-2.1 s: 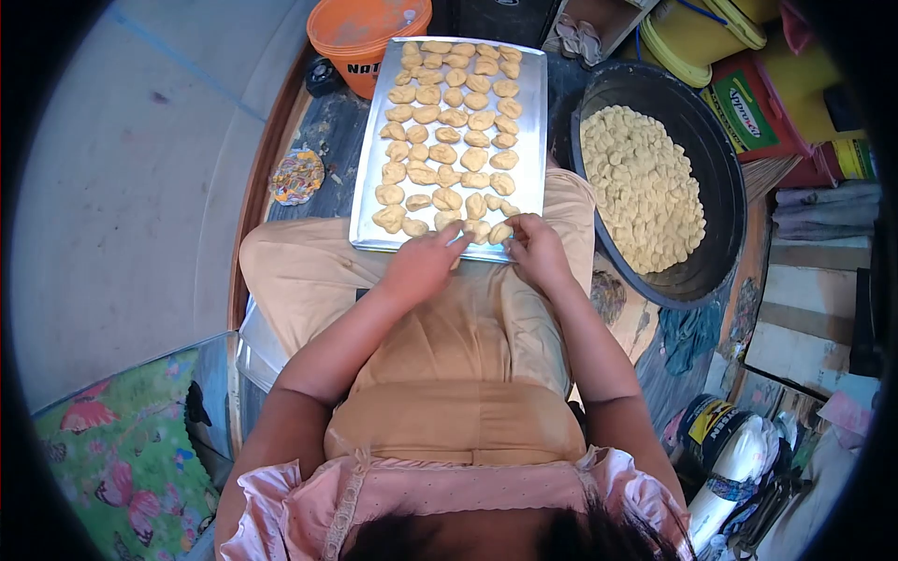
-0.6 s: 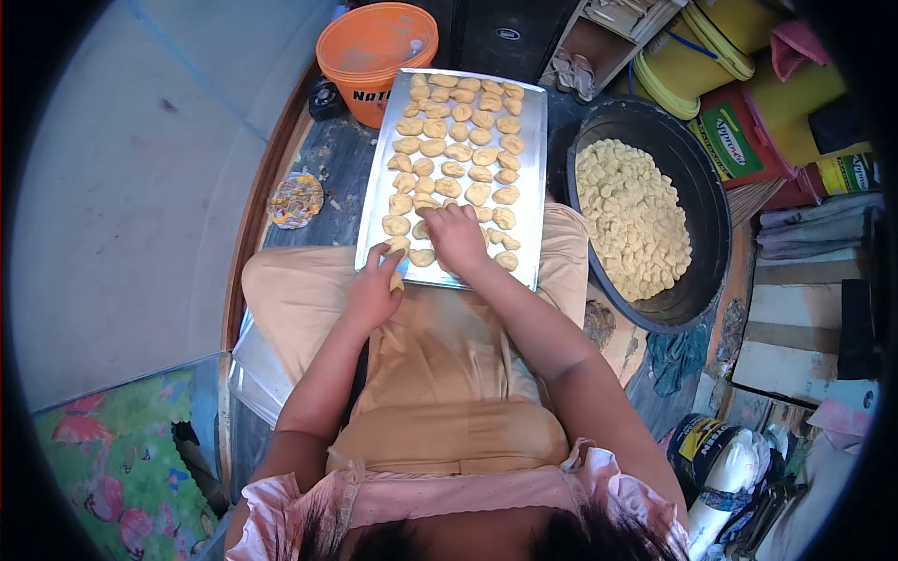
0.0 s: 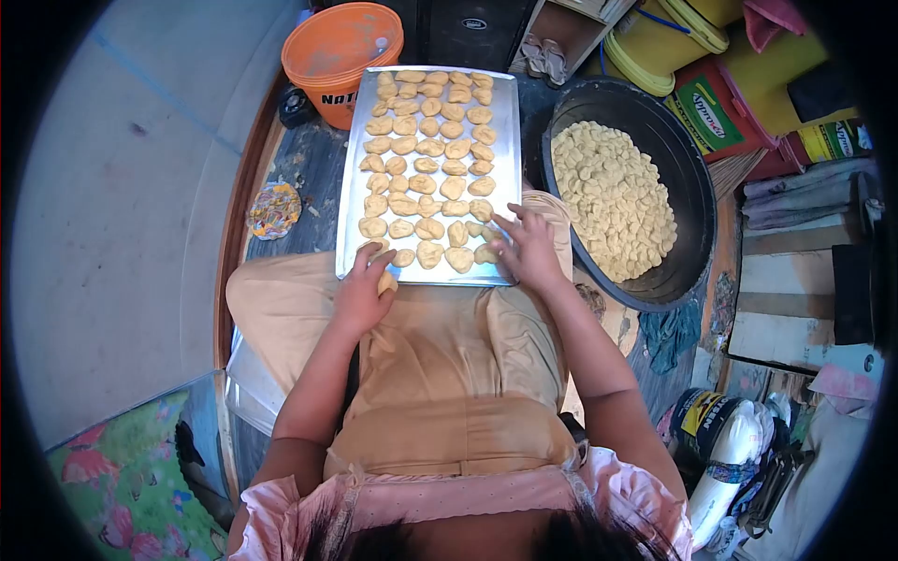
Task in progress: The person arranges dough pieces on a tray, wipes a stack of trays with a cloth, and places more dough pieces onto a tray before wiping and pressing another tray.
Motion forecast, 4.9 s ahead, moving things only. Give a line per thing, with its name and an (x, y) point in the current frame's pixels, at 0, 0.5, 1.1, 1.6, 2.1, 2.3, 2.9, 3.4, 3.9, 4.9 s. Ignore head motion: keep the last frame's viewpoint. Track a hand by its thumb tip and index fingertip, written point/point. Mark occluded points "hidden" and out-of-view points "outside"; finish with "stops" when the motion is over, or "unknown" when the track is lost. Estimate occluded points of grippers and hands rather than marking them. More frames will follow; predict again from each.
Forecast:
empty metal baking tray: (254, 384) (254, 384) (254, 384) (254, 384) (254, 384) (254, 384) (254, 384) (306, 370) (277, 367) (248, 241)
yellow dough piece: (387, 283) (391, 285) (393, 277) (413, 228) hidden hidden hidden hidden hidden hidden
left hand: (388, 290)/(392, 251) (392, 293)/(398, 257) (394, 285)/(398, 254) (402, 223)/(402, 191) (278, 287)/(259, 261) (197, 353)/(194, 344) (233, 321)/(227, 315) (317, 427)/(310, 443) (289, 415)/(293, 419) (200, 381)/(210, 353)
right hand: (496, 243)/(493, 218) (489, 207)/(489, 183) (481, 128)/(492, 113) (414, 226)/(398, 171) (587, 129)/(620, 101) (540, 195)/(540, 176) (594, 192)/(599, 172) (253, 368)/(233, 364) (265, 378)/(248, 372) (292, 264)/(273, 255)

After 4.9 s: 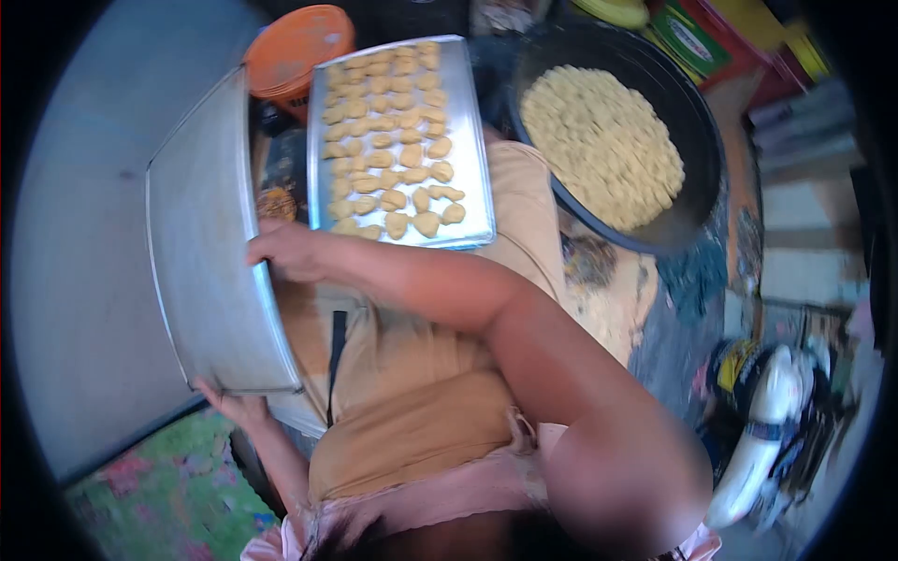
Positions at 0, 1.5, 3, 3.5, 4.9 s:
empty metal baking tray: (213, 245) (164, 225) (108, 287) (256, 173) (376, 138)
multicolored wiping cloth: (589, 261) (702, 226) (187, 381) (388, 53) (340, 134)
left hand: (201, 376)/(211, 352) (154, 333)/(158, 318) (150, 383)/(149, 356) (324, 296)/(335, 253) (307, 212)/(305, 209)
right hand: (249, 257)/(235, 252) (724, 231)/(712, 219) (197, 374)/(156, 351) (349, 50)/(348, 57) (316, 137)/(305, 115)

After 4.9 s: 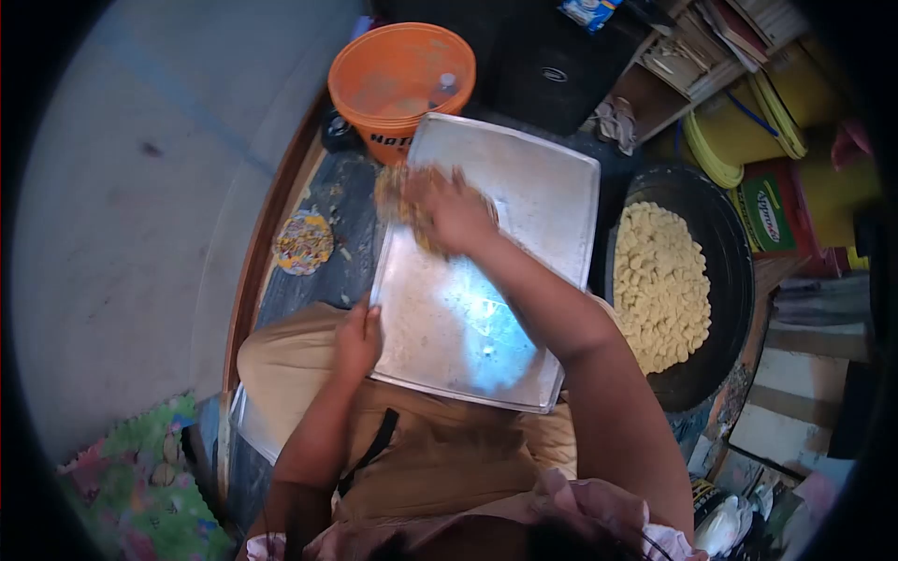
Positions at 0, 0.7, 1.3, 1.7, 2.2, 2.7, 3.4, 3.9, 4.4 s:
empty metal baking tray: (484, 264) (489, 263) (493, 262) (495, 274) (520, 276) (502, 262) (517, 271) (505, 267) (520, 266)
multicolored wiping cloth: (424, 208) (469, 383) (392, 304) (616, 362) (604, 399) (590, 435) (590, 435) hidden hidden
left hand: (373, 310)/(368, 297) (373, 308)/(371, 292) (365, 306)/(366, 292) (395, 311)/(374, 282) (503, 351)/(503, 307) (447, 194)/(417, 164) (424, 289)/(397, 250) (391, 277)/(382, 270) (508, 281)/(500, 237)
right hand: (411, 224)/(405, 187) (489, 395)/(472, 364) (395, 342)/(387, 297) (629, 399)/(637, 375) (545, 333)/(562, 290) (454, 236)/(465, 195) (544, 304)/(543, 260) (579, 232)/(590, 221) (522, 174)/(535, 141)

